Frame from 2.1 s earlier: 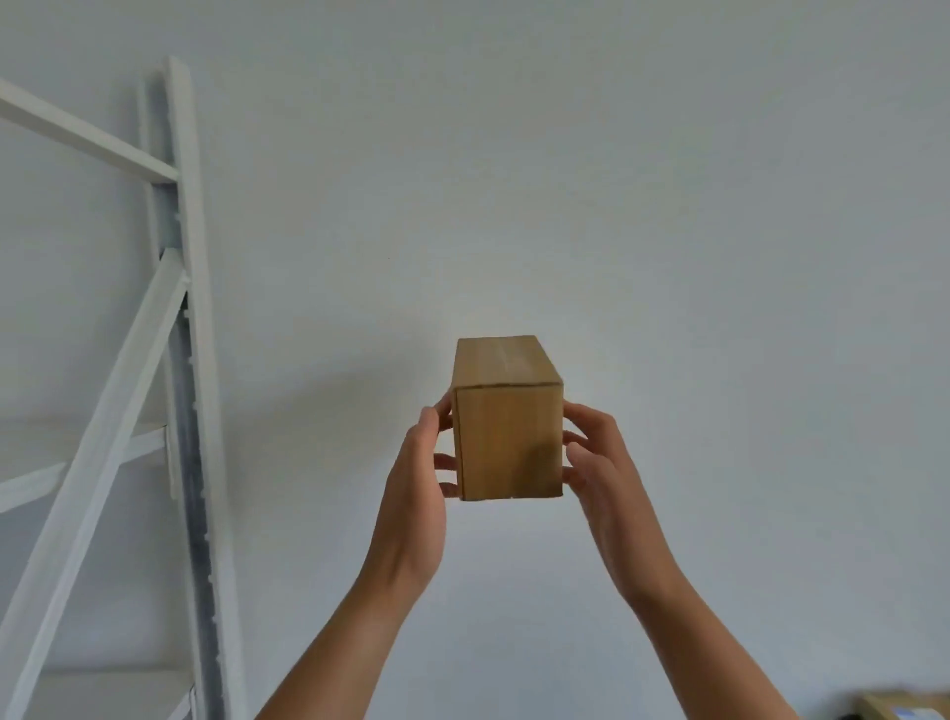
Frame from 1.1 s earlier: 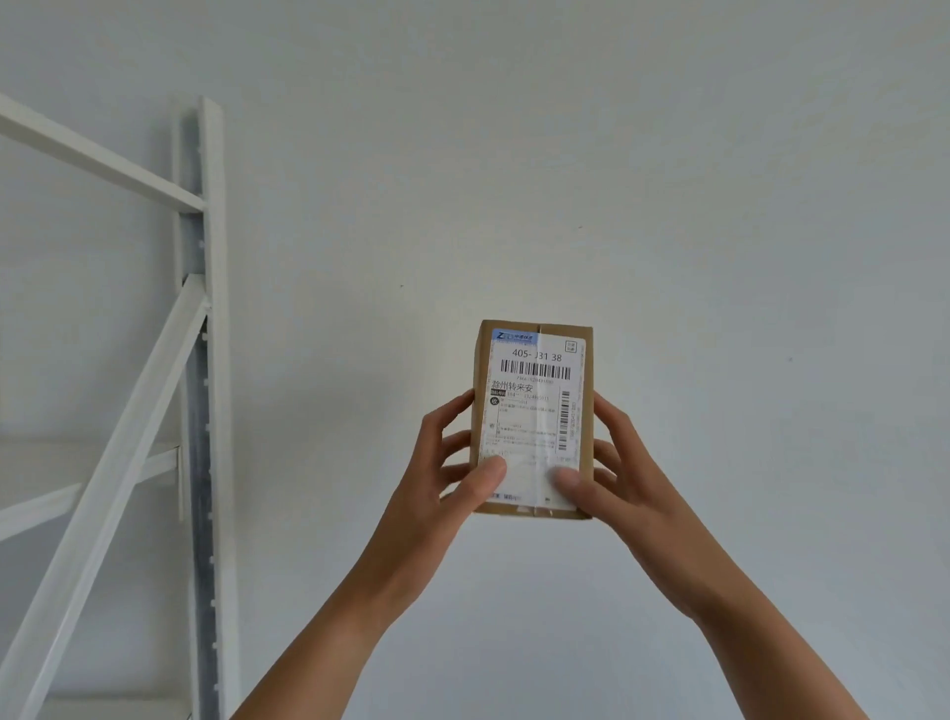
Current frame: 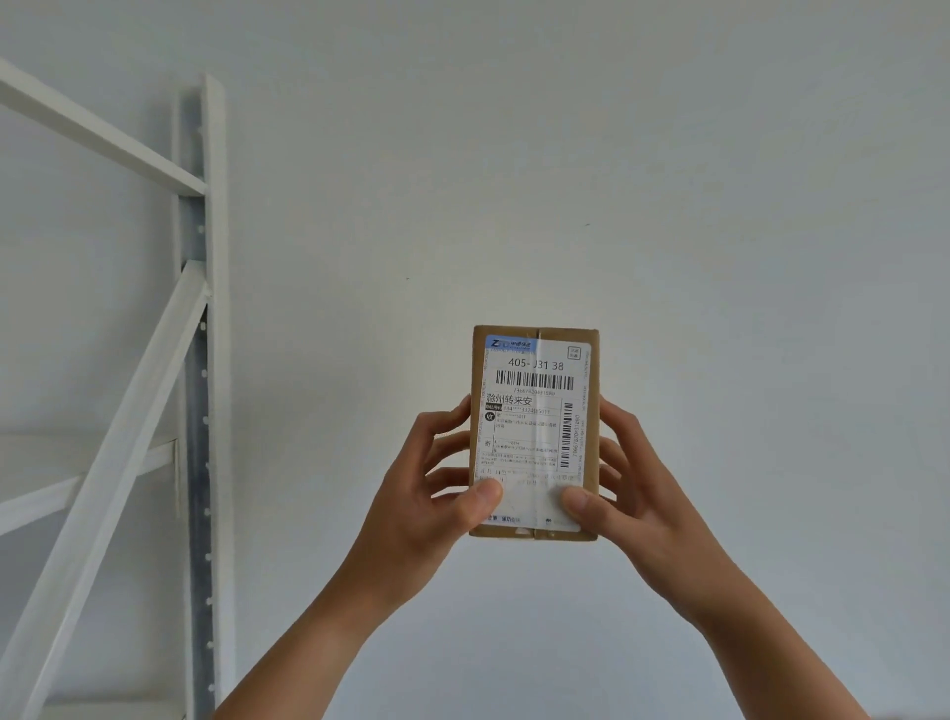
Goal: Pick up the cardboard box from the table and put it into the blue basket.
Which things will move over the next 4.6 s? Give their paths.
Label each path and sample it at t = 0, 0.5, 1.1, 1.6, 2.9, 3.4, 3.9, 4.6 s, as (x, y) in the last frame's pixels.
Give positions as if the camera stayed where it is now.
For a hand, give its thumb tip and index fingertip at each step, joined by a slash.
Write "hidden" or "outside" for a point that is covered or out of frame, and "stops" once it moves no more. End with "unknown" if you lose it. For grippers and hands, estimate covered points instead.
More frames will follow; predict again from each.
small cardboard box with blue and white label: (534, 432) (548, 445) outside outside outside outside outside outside
left hand: (497, 489)/(481, 422) (552, 492)/(495, 432) outside outside outside outside outside outside
right hand: (562, 495)/(576, 391) (594, 482)/(632, 453) outside unknown

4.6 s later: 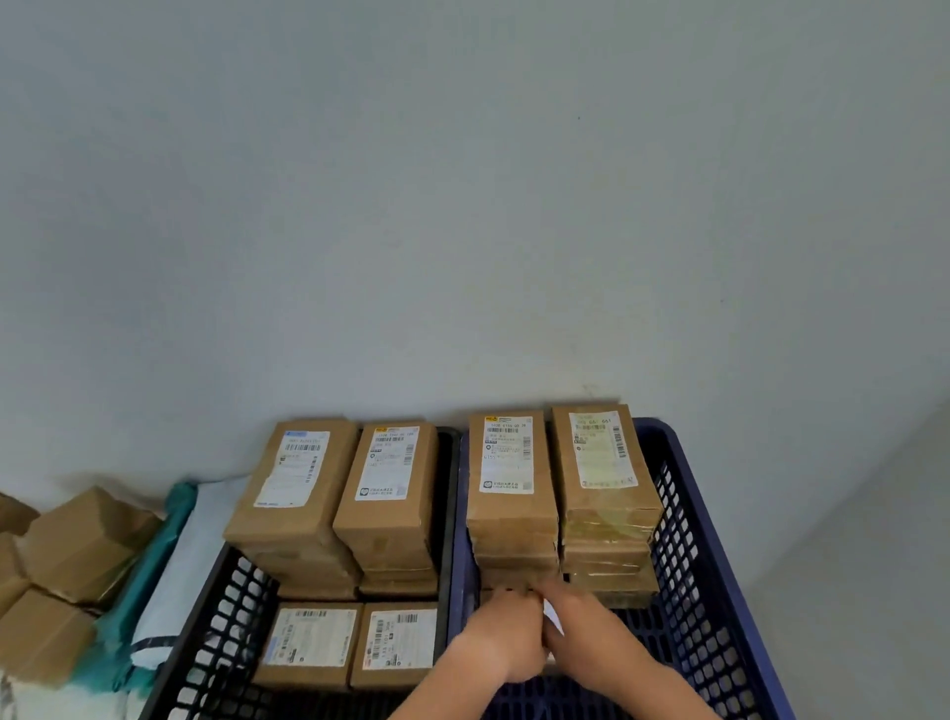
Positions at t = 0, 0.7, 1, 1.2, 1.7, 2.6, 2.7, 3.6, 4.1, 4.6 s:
small cardboard box with red and white label: (86, 543) (86, 543) (86, 543) (86, 543) (86, 543) (86, 543) (86, 543) (81, 543) outside outside
left hand: (540, 630)/(538, 606) (475, 462)/(471, 419) (297, 466)/(301, 424) (100, 518)/(116, 473) outside outside outside outside/(0, 560) outside outside
right hand: (539, 615)/(523, 603) (680, 441)/(654, 415) (520, 407)/(505, 389) (353, 420)/(348, 403) outside outside outside (41, 534)/(61, 549) outside outside

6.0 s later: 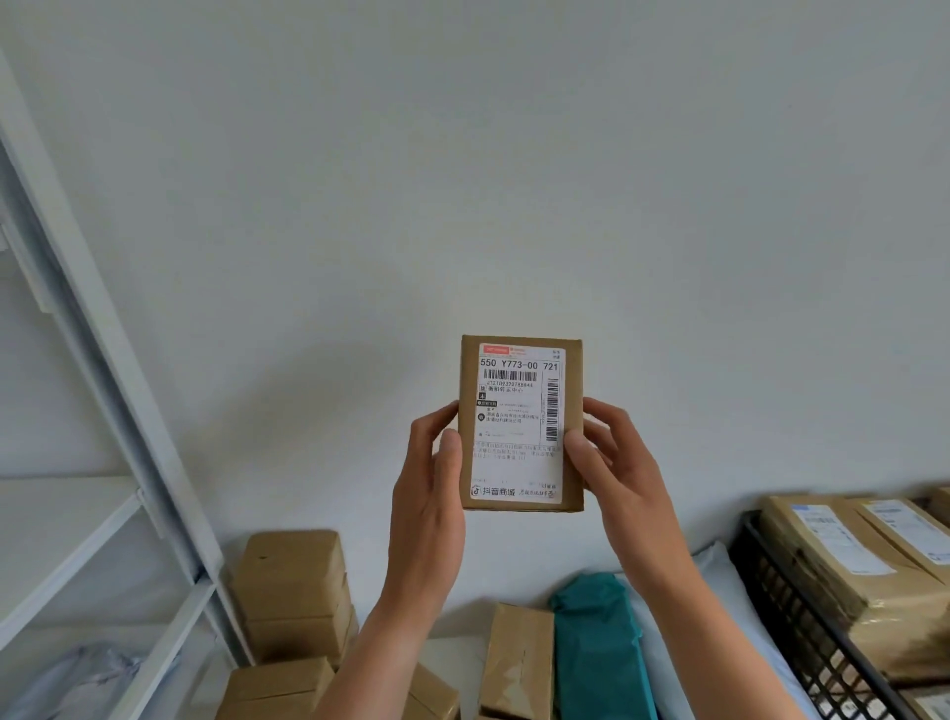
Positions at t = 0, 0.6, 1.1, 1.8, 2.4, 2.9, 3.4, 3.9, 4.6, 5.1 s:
small cardboard box with red and white label: (521, 423) (546, 420) (560, 387) (488, 431) (495, 548) (849, 652) outside outside outside outside
left hand: (451, 429)/(469, 409) (500, 486)/(468, 432) (506, 459)/(473, 405) (477, 461)/(438, 414) (431, 536)/(439, 529) (765, 602)/(740, 604) outside outside outside outside
right hand: (573, 433)/(564, 401) (605, 493)/(611, 394) (618, 467)/(622, 372) (530, 456)/(540, 405) (565, 545)/(560, 527) outside/(927, 653) outside unknown

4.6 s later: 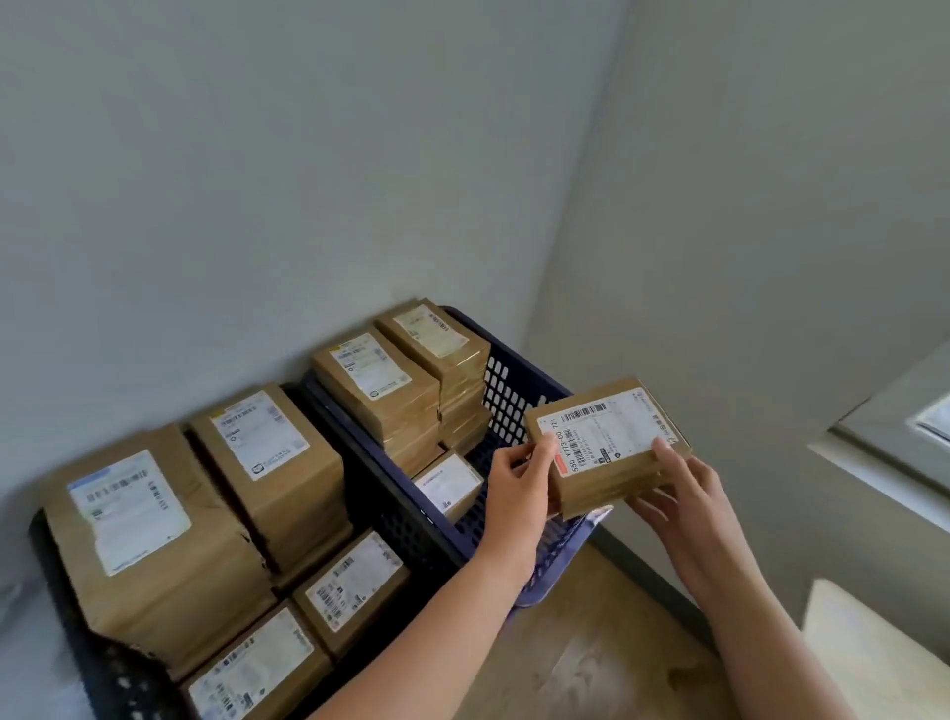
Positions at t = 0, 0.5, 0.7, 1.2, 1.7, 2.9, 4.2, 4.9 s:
small cardboard box with red and white label: (606, 445) (527, 422) (520, 422) (520, 438) (521, 441) (507, 435) (530, 419) hidden
left hand: (553, 437)/(544, 451) (493, 419)/(484, 443) (481, 438)/(498, 454) (481, 503)/(454, 469) (504, 501)/(459, 457) (472, 505)/(456, 469) (377, 434)/(358, 416) unknown
right hand: (653, 441)/(657, 447) (547, 413)/(551, 422) (535, 415)/(550, 416) (527, 454)/(531, 453) (534, 450)/(529, 448) (514, 451)/(500, 441) (560, 312)/(531, 313) (186, 563)/(131, 571)

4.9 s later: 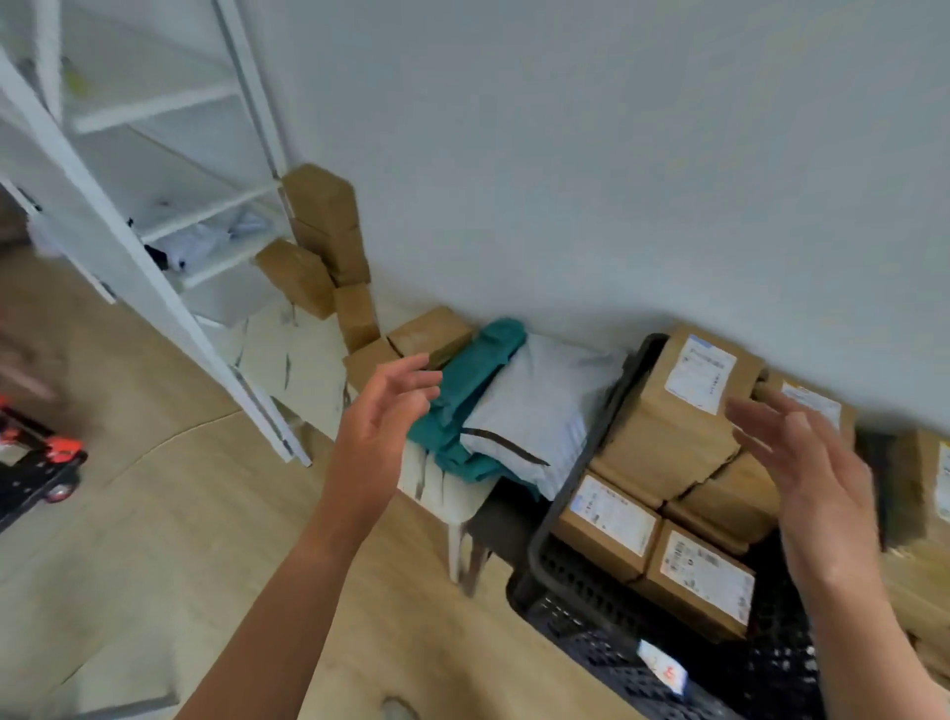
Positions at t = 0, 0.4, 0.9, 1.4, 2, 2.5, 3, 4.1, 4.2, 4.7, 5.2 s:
taped cardboard box with yellowish label: (432, 337) (432, 337) (432, 337) (432, 337) (414, 315) (408, 181) (357, 137) (321, 104) (311, 109) (306, 103) (267, 70)
left hand: (414, 393)/(430, 363) (235, 343)/(252, 316) (304, 250)/(317, 238) (396, 300)/(391, 298) (393, 256)/(393, 274) (328, 168)/(331, 149) (266, 139)/(274, 110) (201, 56)/(245, 55) (190, 42)/(239, 37) (187, 41)/(229, 19) (89, 3)/outside
right hand: (797, 415)/(758, 388) (503, 314)/(481, 301) (426, 257)/(417, 254) (419, 343)/(433, 361) (416, 284)/(419, 304) (370, 175)/(410, 172) (296, 132)/(349, 117) (256, 57)/(288, 70) (238, 43)/(283, 41) (211, 32)/(269, 11) (139, 10)/outside

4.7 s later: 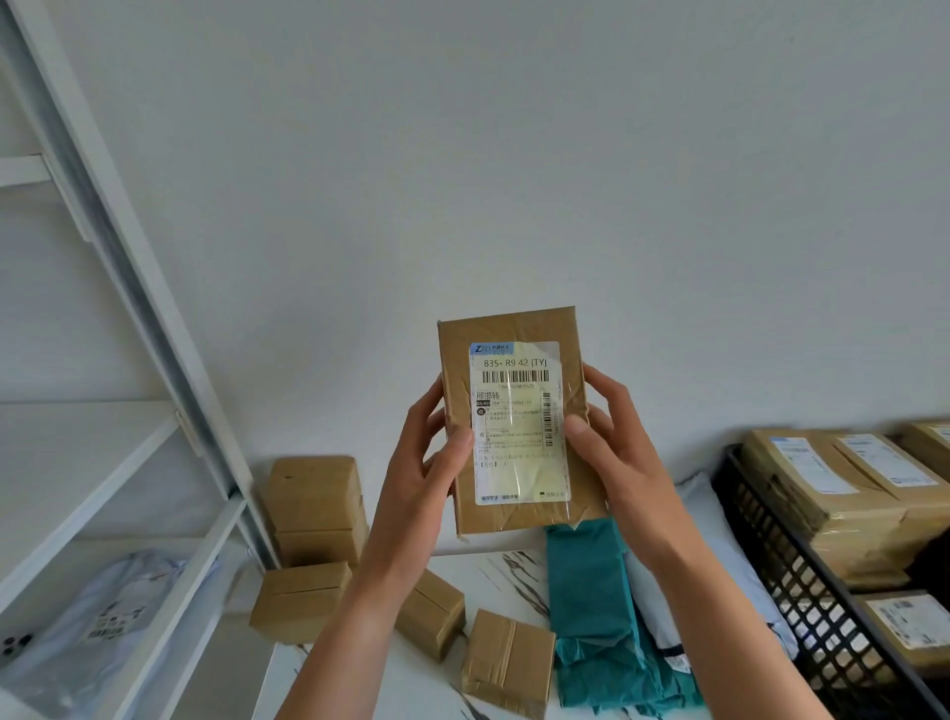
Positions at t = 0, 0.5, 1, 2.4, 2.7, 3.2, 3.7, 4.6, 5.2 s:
taped cardboard box with yellowish label: (520, 420) (550, 416) (522, 428) (947, 609) outside outside outside outside outside
left hand: (472, 432)/(458, 379) (474, 465)/(461, 369) (449, 470)/(438, 385) (865, 571)/(860, 563) outside outside outside outside outside
right hand: (567, 416)/(571, 363) (631, 449)/(621, 358) (582, 457)/(583, 371) outside outside outside outside outside outside

